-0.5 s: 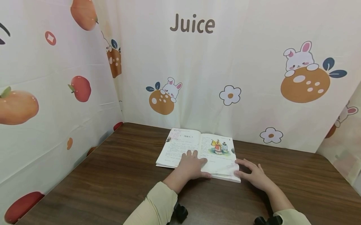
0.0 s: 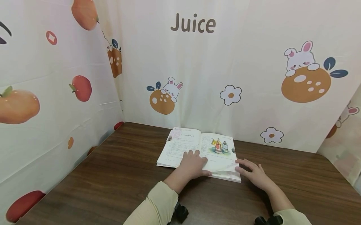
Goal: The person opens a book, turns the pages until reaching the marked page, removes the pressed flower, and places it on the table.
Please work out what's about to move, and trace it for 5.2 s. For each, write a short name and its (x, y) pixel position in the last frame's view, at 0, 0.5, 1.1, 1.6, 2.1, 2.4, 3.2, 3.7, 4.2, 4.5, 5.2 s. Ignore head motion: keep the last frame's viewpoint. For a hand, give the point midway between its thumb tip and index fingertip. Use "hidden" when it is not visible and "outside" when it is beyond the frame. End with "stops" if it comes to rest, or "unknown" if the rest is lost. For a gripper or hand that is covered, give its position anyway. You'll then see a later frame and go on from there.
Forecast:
left hand: (209, 170) (213, 166) (212, 152) (196, 138) (174, 140) (164, 149) (158, 160) (158, 164) (172, 151) (203, 160) (211, 172)

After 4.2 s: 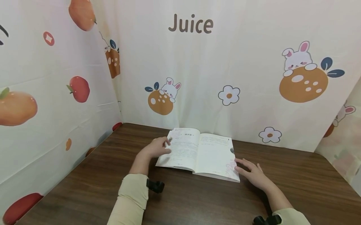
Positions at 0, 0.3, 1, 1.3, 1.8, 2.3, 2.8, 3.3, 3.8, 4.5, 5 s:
left hand: (171, 152) (201, 160) (210, 172) (211, 172) (211, 172) (211, 171) (214, 164) (214, 174) (213, 173) (212, 152) (200, 138)

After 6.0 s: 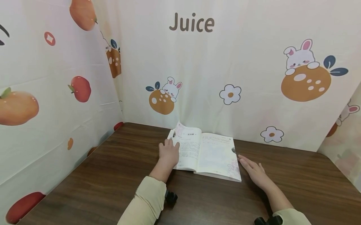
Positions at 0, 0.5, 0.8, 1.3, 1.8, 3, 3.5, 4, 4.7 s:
left hand: (177, 148) (207, 160) (205, 165) (208, 166) (211, 170) (221, 170) (221, 173) (219, 163) (200, 151)
right hand: (242, 159) (241, 159) (240, 160) (237, 165) (237, 169) (237, 164) (241, 158) (241, 159) unknown

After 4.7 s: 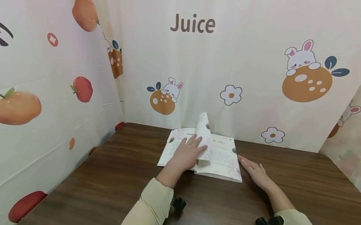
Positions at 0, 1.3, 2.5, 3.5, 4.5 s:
left hand: (201, 152) (183, 161) (211, 170) (212, 170) (220, 163)

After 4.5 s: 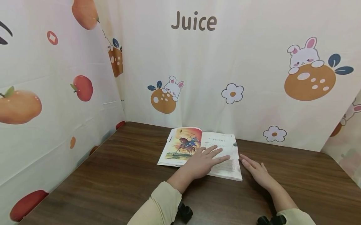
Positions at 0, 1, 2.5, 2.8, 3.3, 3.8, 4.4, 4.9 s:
left hand: (221, 162) (205, 140) (174, 160) (174, 162) (187, 163) (200, 163) (210, 170) (214, 171)

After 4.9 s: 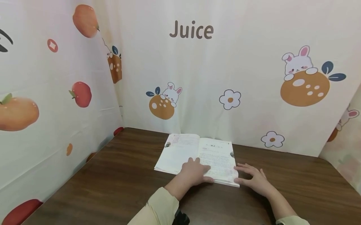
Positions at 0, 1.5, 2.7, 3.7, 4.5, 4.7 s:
left hand: (213, 177) (211, 153) (178, 147) (170, 168) (210, 175) (214, 178)
right hand: (236, 175) (236, 173) (237, 177) (241, 180) stops

